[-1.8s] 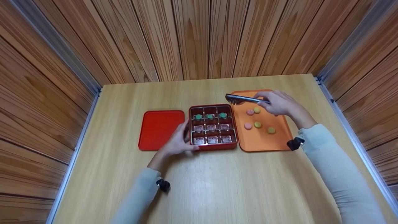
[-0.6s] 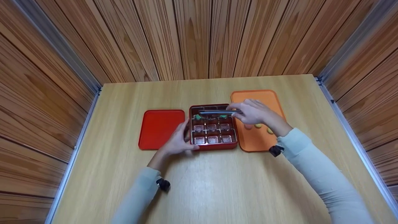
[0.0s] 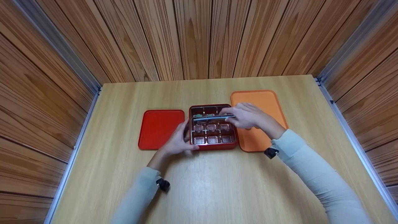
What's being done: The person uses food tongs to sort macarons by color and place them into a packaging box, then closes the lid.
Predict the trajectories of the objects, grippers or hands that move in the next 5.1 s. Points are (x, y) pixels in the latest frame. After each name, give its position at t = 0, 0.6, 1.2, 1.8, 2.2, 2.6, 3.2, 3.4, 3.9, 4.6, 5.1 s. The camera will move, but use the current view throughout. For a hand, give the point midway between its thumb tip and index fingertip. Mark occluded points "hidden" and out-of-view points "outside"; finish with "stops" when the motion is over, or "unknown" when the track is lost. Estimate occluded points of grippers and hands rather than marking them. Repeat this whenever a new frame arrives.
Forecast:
metal food tongs: (213, 118) (213, 119) (224, 112) (249, 111) (258, 115) (260, 117) (260, 122) (261, 121) (262, 121) (262, 112) (256, 107)
right hand: (226, 119) (226, 119) (237, 114) (261, 113) (270, 117) (271, 120) (272, 124) (273, 124) (275, 124) (275, 116) (270, 110)

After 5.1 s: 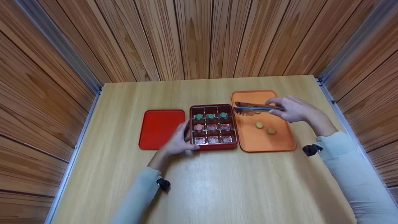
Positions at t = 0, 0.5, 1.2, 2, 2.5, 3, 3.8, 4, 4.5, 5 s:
metal food tongs: (257, 108) (246, 107) (229, 114) (224, 118) (225, 118) (225, 115) (240, 103) (244, 100) (255, 100) (264, 103)
right hand: (270, 110) (258, 110) (241, 115) (237, 118) (238, 118) (238, 117) (251, 106) (256, 104) (268, 103) (275, 107)

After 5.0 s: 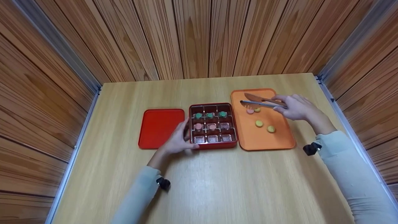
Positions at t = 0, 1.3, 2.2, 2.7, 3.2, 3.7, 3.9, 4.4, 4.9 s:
metal food tongs: (263, 101) (260, 110) (263, 108) (262, 104) (258, 105) (251, 110) (247, 112) (241, 116) (240, 117)
pink macaron: (250, 111) hidden (250, 112) hidden hidden hidden hidden hidden (225, 125)
right hand: (275, 106) (272, 113) (274, 113) (274, 109) (270, 110) (264, 113) (260, 115) (254, 118) (253, 120)

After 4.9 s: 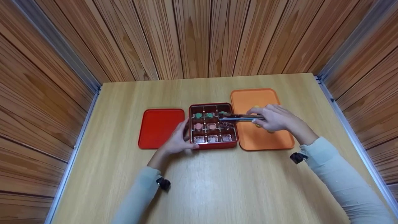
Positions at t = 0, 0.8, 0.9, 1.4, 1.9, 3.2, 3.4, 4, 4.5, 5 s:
metal food tongs: (240, 117) (242, 114) (244, 113) (255, 105) (267, 104) (269, 107) (270, 107) (270, 108) (272, 105) (267, 104)
right hand: (254, 120) (255, 118) (256, 116) (267, 109) (278, 108) (280, 110) (280, 111) (280, 113) (282, 110) (277, 108)

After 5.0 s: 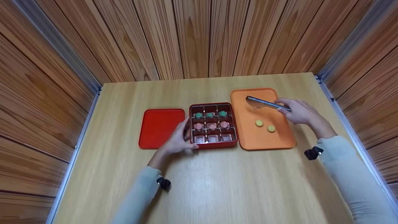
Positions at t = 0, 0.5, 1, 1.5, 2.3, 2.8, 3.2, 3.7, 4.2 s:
metal food tongs: (267, 103) (256, 103) (243, 109) (230, 115) (217, 125) (213, 128) (213, 129) (214, 127) (226, 118)
right hand: (278, 108) (268, 108) (255, 112) (244, 117) (231, 126) (226, 128) (226, 128) (228, 126) (238, 120)

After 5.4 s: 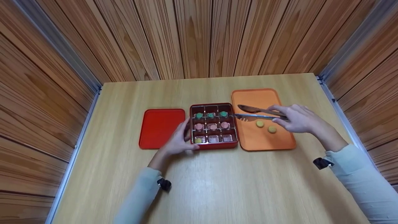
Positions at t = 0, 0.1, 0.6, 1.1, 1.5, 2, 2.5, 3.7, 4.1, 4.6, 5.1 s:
metal food tongs: (261, 114) (263, 114) (269, 114) (274, 116) (275, 121) (275, 121) (275, 121) (273, 110) (266, 109) (254, 111) (241, 115)
right hand: (272, 117) (275, 116) (281, 117) (286, 120) (287, 124) (287, 124) (287, 124) (285, 115) (278, 113) (266, 115) (254, 118)

